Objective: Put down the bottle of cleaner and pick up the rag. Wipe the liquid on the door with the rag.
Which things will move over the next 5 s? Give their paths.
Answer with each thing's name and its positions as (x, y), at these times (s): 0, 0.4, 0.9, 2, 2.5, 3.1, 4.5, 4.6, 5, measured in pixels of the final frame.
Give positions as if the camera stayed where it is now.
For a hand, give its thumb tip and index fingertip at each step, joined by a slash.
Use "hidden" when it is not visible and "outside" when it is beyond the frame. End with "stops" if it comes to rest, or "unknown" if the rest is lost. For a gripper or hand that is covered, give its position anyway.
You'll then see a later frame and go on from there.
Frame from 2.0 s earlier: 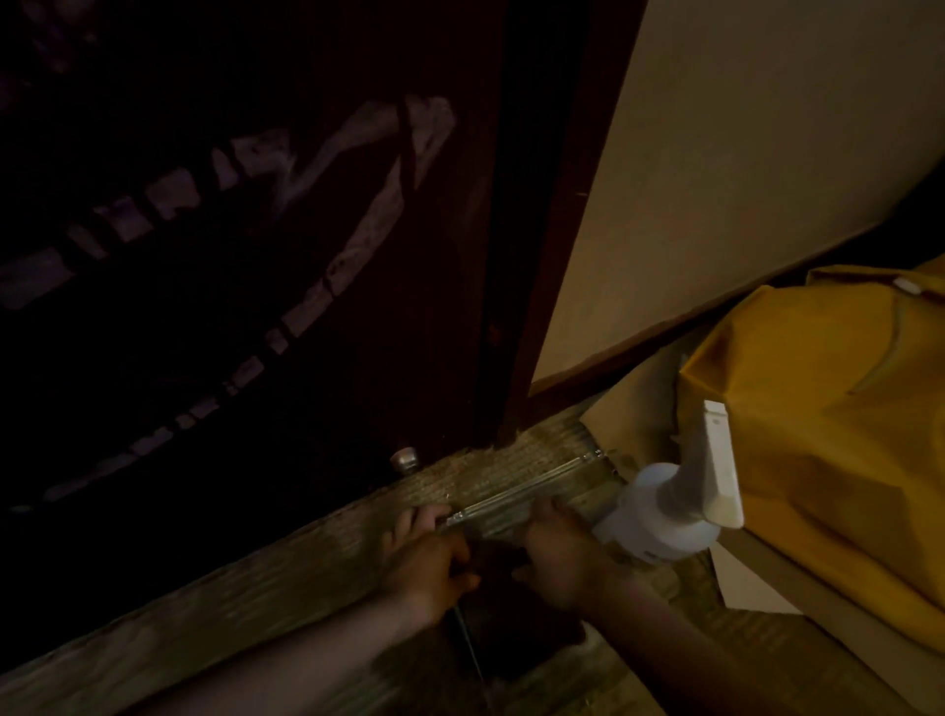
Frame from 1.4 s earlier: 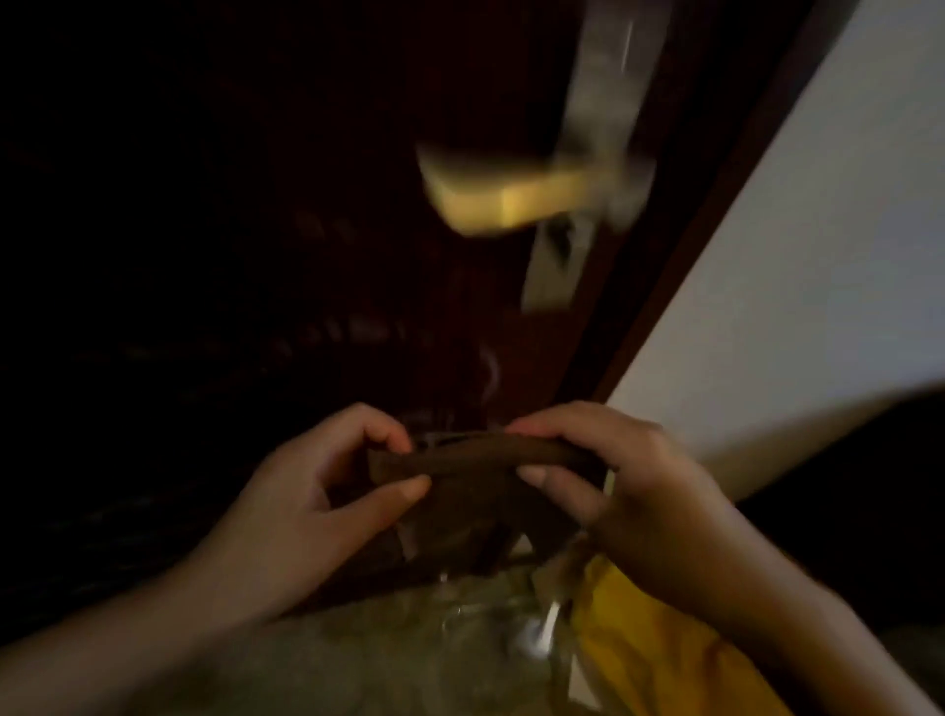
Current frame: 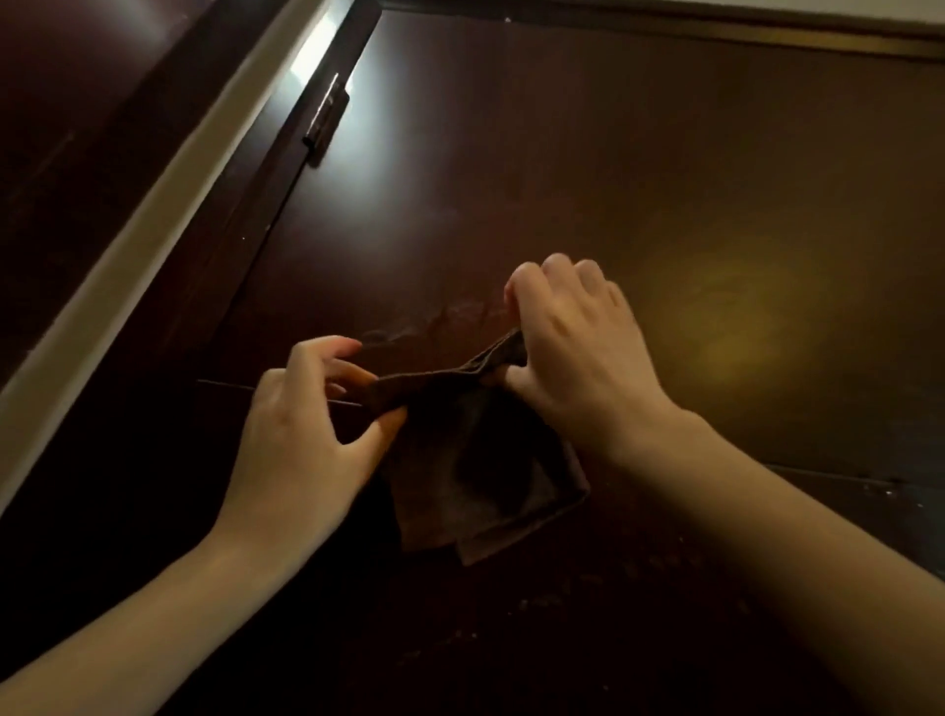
brown cleaning rag: (475, 450) (466, 424) (401, 430) (384, 345) (357, 394) (404, 403) (379, 497) (397, 487) (406, 475)
left hand: (404, 416)/(367, 345) (279, 475)/(269, 407) (245, 491)/(224, 429) (239, 505)/(221, 437) (242, 509)/(219, 437) (233, 517)/(223, 445) (230, 531)/(220, 456) (229, 529)/(220, 454) (245, 531)/(219, 447)
right hand: (518, 366)/(518, 314) (439, 398)/(446, 377) (339, 421)/(371, 347) (304, 345)/(333, 272) (281, 387)/(311, 314) (329, 405)/(364, 324) (302, 508)/(330, 428) (322, 475)/(351, 407) (332, 484)/(354, 413)

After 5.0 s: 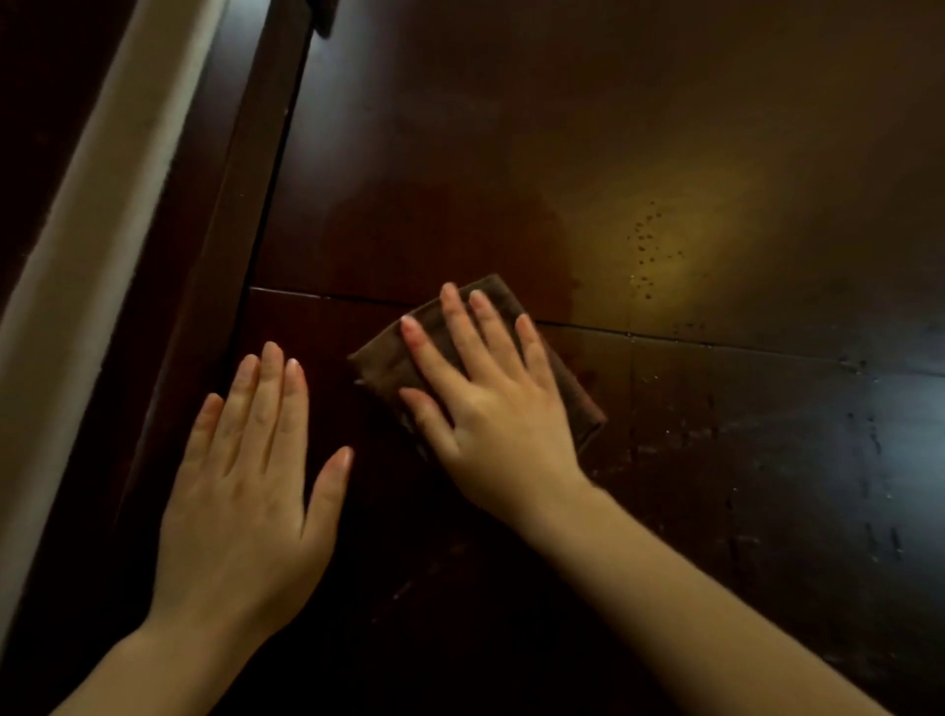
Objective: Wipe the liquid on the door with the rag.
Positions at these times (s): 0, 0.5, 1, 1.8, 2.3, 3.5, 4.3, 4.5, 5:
brown cleaning rag: (475, 376) (563, 391) (578, 278) (668, 229) (600, 268) (624, 258) (650, 319) (687, 304) (756, 290)
left hand: (339, 433)/(284, 358) (447, 332)/(400, 258) (463, 334)/(422, 288) (458, 336)/(422, 287) (459, 335)/(419, 295) (460, 342)/(420, 282) (580, 358)/(537, 294) (564, 360)/(522, 303) (658, 354)/(613, 274)
right hand: (410, 387)/(413, 320) (508, 387)/(508, 318) (524, 261)/(532, 213) (629, 189)/(638, 146) (561, 258)/(539, 189) (575, 240)/(576, 181) (613, 327)/(601, 253) (644, 283)/(645, 220) (718, 265)/(709, 212)

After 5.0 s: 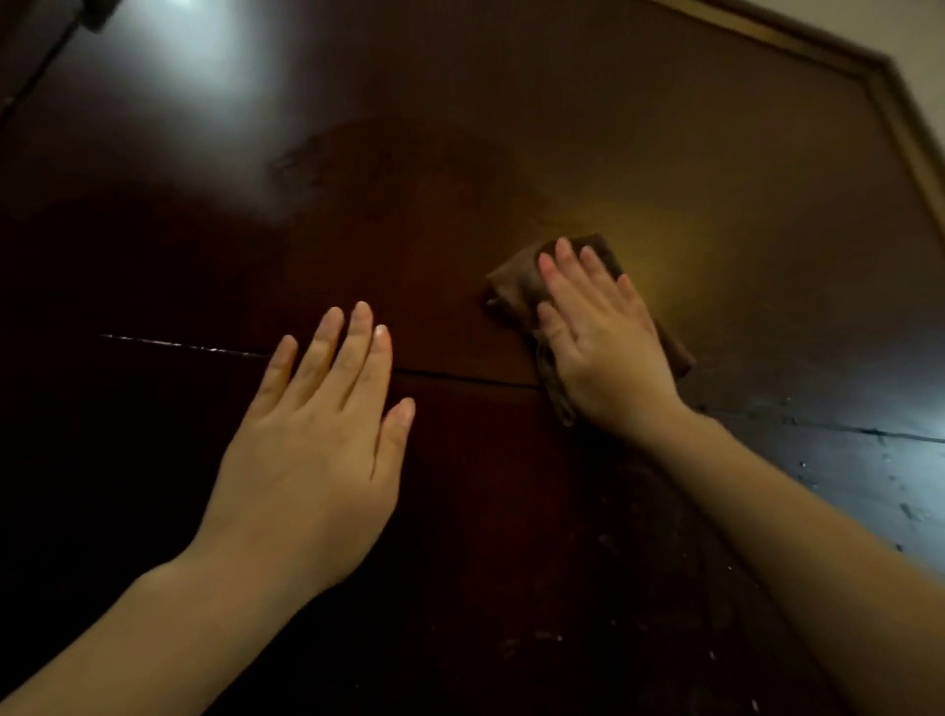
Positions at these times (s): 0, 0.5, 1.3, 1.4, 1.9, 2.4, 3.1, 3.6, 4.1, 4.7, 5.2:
brown cleaning rag: (586, 325) (618, 380) (641, 311) (654, 342) (697, 333) (707, 308) (767, 390) (835, 414) (859, 474) (854, 473) (832, 463)
left hand: (407, 396)/(381, 298) (479, 401)/(432, 352) (586, 389)/(539, 296) (617, 377)/(571, 287) (597, 402)/(544, 345) (608, 408)/(553, 349) (615, 415)/(554, 360) (702, 434)/(633, 381) (738, 459)/(659, 397) (738, 477)/(680, 402) (742, 480)/(684, 406)
right hand: (539, 296)/(538, 241) (575, 353)/(580, 280) (600, 281)/(612, 227) (613, 311)/(625, 254) (658, 303)/(672, 252) (668, 276)/(678, 228) (724, 373)/(723, 299) (793, 398)/(782, 325) (810, 464)/(802, 390) (817, 465)/(790, 399) (797, 453)/(771, 389)

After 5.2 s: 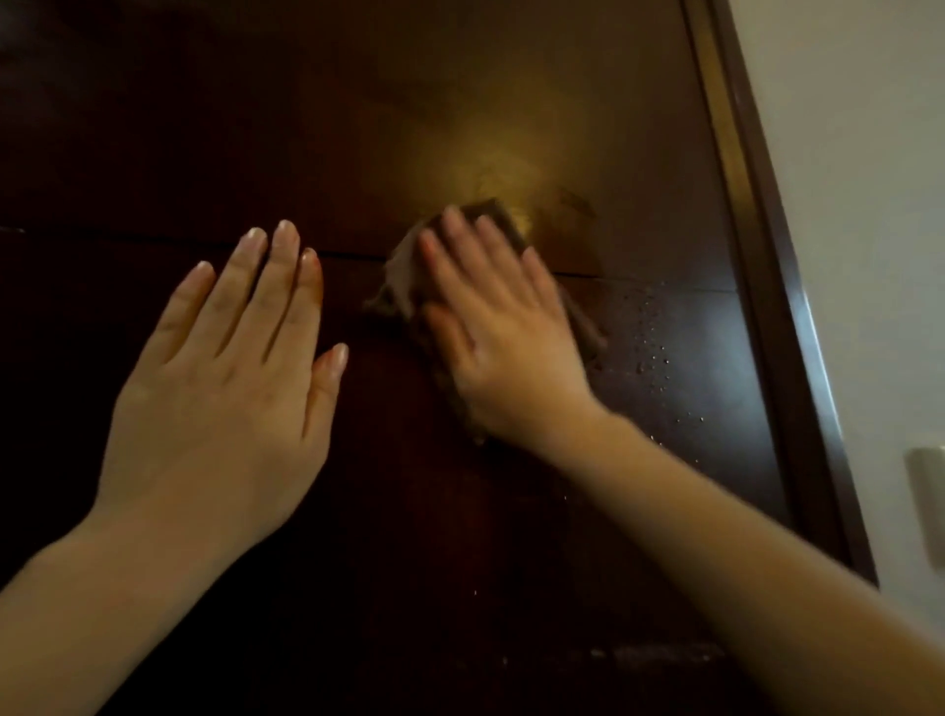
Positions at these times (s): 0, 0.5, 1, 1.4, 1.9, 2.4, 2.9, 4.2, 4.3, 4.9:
brown cleaning rag: (484, 310) (583, 335) (636, 362) (643, 346) (644, 351) (717, 379) (756, 382) (605, 390) (615, 342) (485, 407)
left hand: (332, 335)/(287, 250) (443, 378)/(408, 293) (436, 373)/(415, 290) (438, 379)/(413, 295) (430, 379)/(415, 295) (438, 380)/(408, 300) (469, 387)/(425, 310) (358, 400)/(313, 305) (271, 398)/(223, 292) (206, 426)/(164, 327)
right hand: (430, 299)/(428, 226) (536, 321)/(535, 246) (578, 345)/(612, 272) (591, 316)/(603, 255) (595, 318)/(608, 258) (668, 356)/(680, 298) (714, 363)/(725, 302) (544, 394)/(539, 311) (561, 323)/(577, 253) (399, 417)/(421, 325)

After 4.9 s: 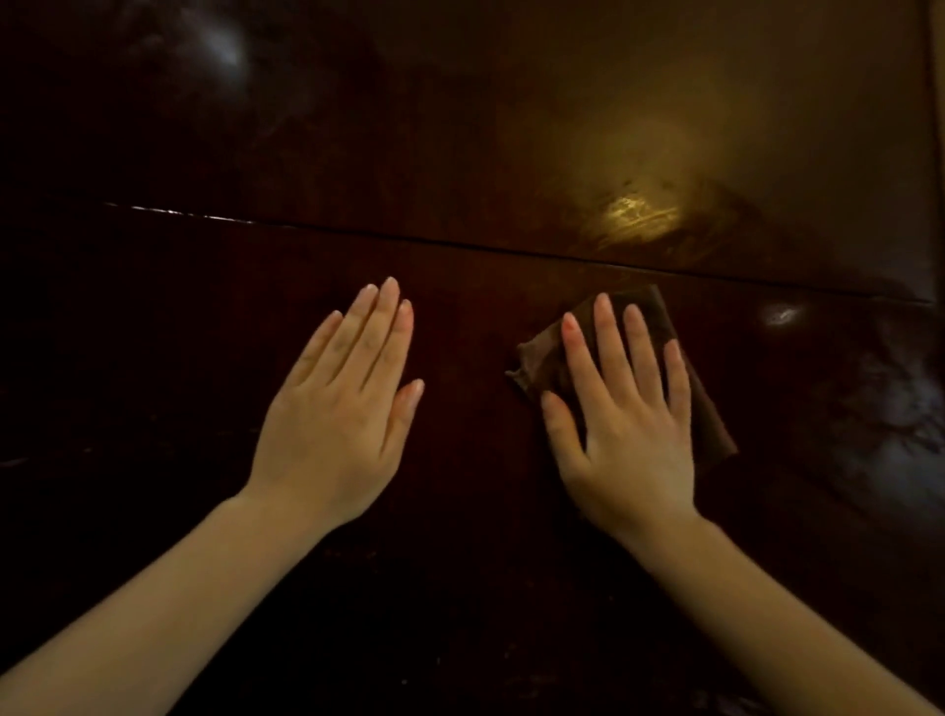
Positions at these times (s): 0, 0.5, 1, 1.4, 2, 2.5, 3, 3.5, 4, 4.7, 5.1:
brown cleaning rag: (620, 391) (485, 443) (347, 430) (304, 500) (296, 479) (206, 399) (175, 387) (101, 392) (90, 433) outside outside
left hand: (418, 373)/(395, 302) (523, 453)/(531, 371) (427, 475)/(440, 396) (383, 528)/(380, 433) (351, 475)/(372, 401) (268, 394)/(260, 318) (246, 377)/(214, 296) (187, 378)/(143, 300) (156, 427)/(128, 342) (47, 472)/(27, 385) outside
right hand: (547, 389)/(572, 316) (591, 372)/(597, 307) (481, 348)/(480, 273) (447, 344)/(493, 270) (444, 342)/(491, 267) (437, 350)/(486, 273) (399, 336)/(451, 251) (307, 301)/(360, 221) (220, 321)/(283, 242) (113, 315)/(203, 225) (121, 325)/(209, 238)

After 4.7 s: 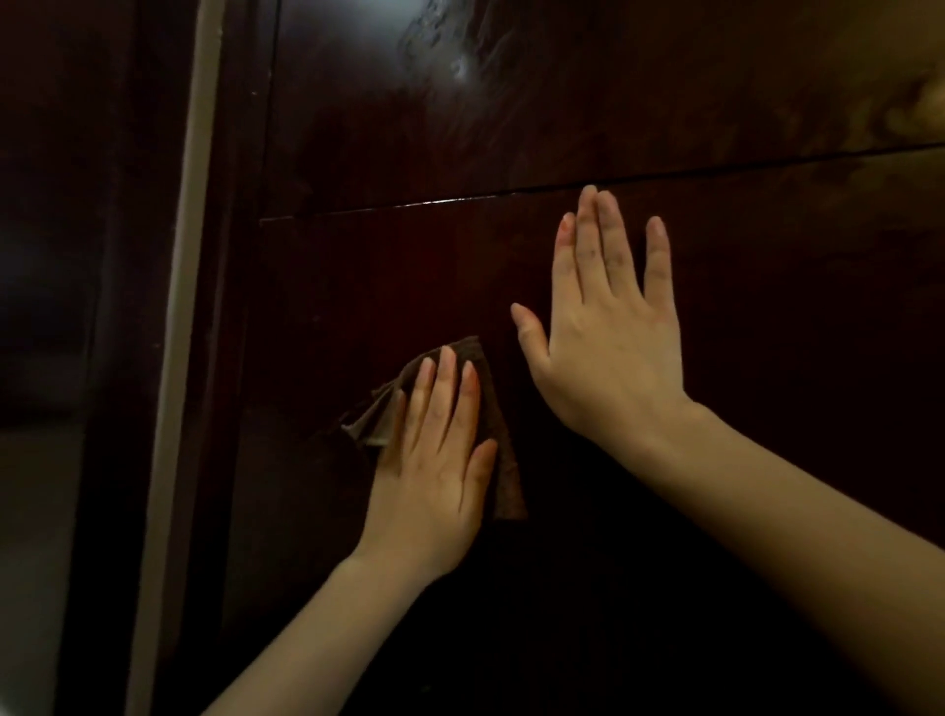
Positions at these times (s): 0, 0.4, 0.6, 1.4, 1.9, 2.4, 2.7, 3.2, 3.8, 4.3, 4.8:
brown cleaning rag: (440, 435) (411, 460) (385, 395) (354, 472) (332, 403) (366, 365) (293, 477) (298, 479) (294, 673) (279, 616) (272, 469)
left hand: (482, 426)/(456, 356) (449, 462)/(422, 388) (424, 386)/(389, 318) (403, 474)/(375, 399) (376, 384)/(345, 325) (418, 350)/(397, 282) (330, 458)/(300, 406) (338, 456)/(305, 402) (337, 650)/(320, 580) (326, 593)/(310, 529) (317, 454)/(295, 397)
right hand: (518, 292)/(578, 197) (518, 301)/(580, 210) (519, 300)/(577, 208) (520, 305)/(574, 217) (520, 307)/(574, 217) (510, 309)/(563, 222) (521, 304)/(573, 217) (513, 323)/(560, 235) (497, 409)/(534, 323) (492, 417)/(533, 332) (492, 424)/(534, 338)

